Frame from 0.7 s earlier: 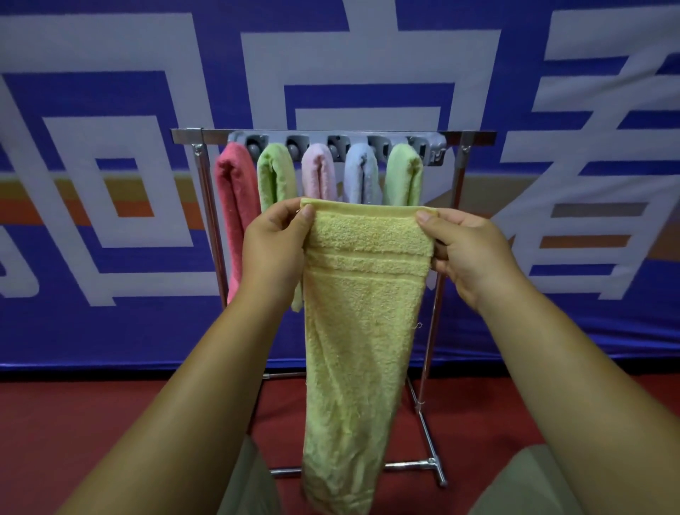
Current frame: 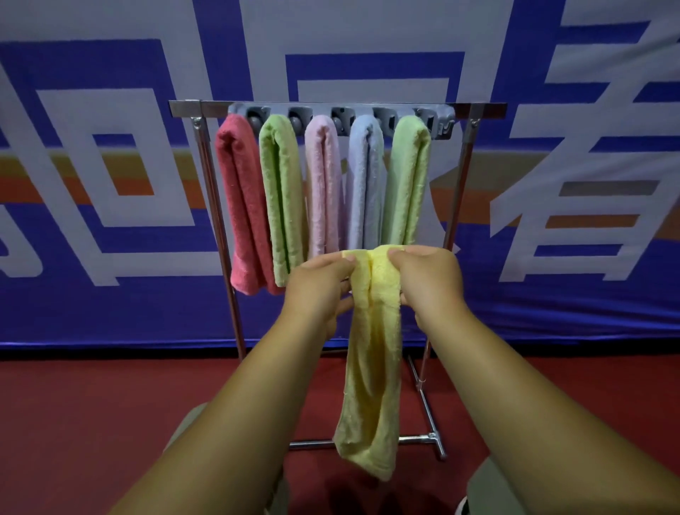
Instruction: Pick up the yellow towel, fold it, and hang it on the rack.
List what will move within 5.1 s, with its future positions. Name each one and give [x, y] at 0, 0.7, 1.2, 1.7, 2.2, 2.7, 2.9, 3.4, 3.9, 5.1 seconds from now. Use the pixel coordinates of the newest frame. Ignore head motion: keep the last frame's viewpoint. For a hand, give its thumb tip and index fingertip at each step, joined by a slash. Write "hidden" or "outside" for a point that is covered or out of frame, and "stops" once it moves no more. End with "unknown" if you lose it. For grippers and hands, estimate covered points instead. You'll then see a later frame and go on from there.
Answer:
yellow towel: [373, 356] [373, 359] [373, 346] [362, 331] [385, 329] [388, 337] [390, 317] [397, 314] [385, 295] [377, 366]
left hand: [353, 264]/[357, 260] [373, 256]/[376, 239] [353, 231]/[367, 225] [333, 216]/[348, 219] [398, 347]/[399, 335] [391, 348]/[367, 349] [388, 342]/[358, 352] [392, 350]/[403, 341] [384, 329]/[369, 322] [379, 298]/[393, 301]
right hand: [388, 248]/[391, 248] [377, 246]/[380, 233] [389, 234]/[378, 231] [381, 209]/[373, 210] [410, 203]/[403, 199] [428, 207]/[418, 202] [422, 199]/[414, 196] [420, 190]/[410, 187] [421, 178]/[410, 174] [407, 318]/[399, 342]

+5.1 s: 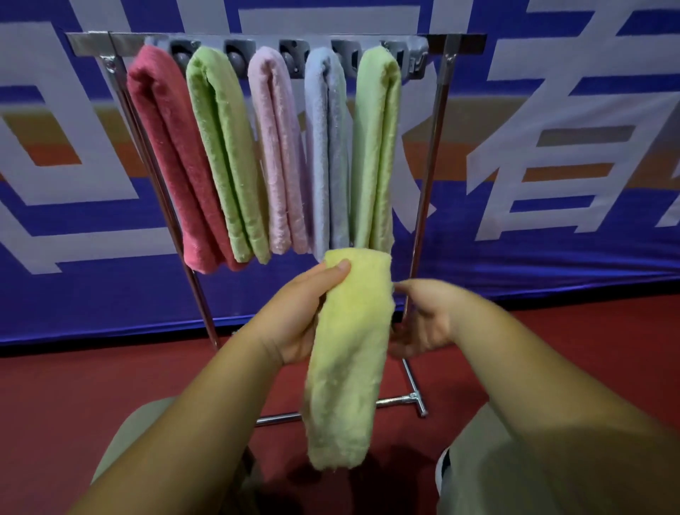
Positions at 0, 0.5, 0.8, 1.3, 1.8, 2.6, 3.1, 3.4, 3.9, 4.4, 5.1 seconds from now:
yellow towel: [351, 345] [369, 346] [366, 365] [355, 341] [355, 356] [362, 329] [404, 301] [415, 273] [468, 184] [480, 90] [446, 140]
left hand: [349, 269]/[366, 271] [342, 280]/[353, 287] [356, 316]/[355, 330] [346, 321]/[359, 310] [352, 324]/[332, 312] [376, 352]/[344, 309] [377, 266]/[383, 265] [417, 216]/[410, 217] [417, 138]/[419, 143] [441, 19]/outside [410, 64]/[416, 63]
right hand: [382, 288]/[374, 314] [367, 298]/[354, 296] [367, 301]/[361, 291] [365, 299]/[358, 289] [362, 306]/[354, 295] [378, 297]/[376, 288] [417, 261]/[412, 249] [420, 246]/[413, 241] [479, 99]/[462, 103] [500, 0]/[494, 9] [451, 94]/[453, 103]

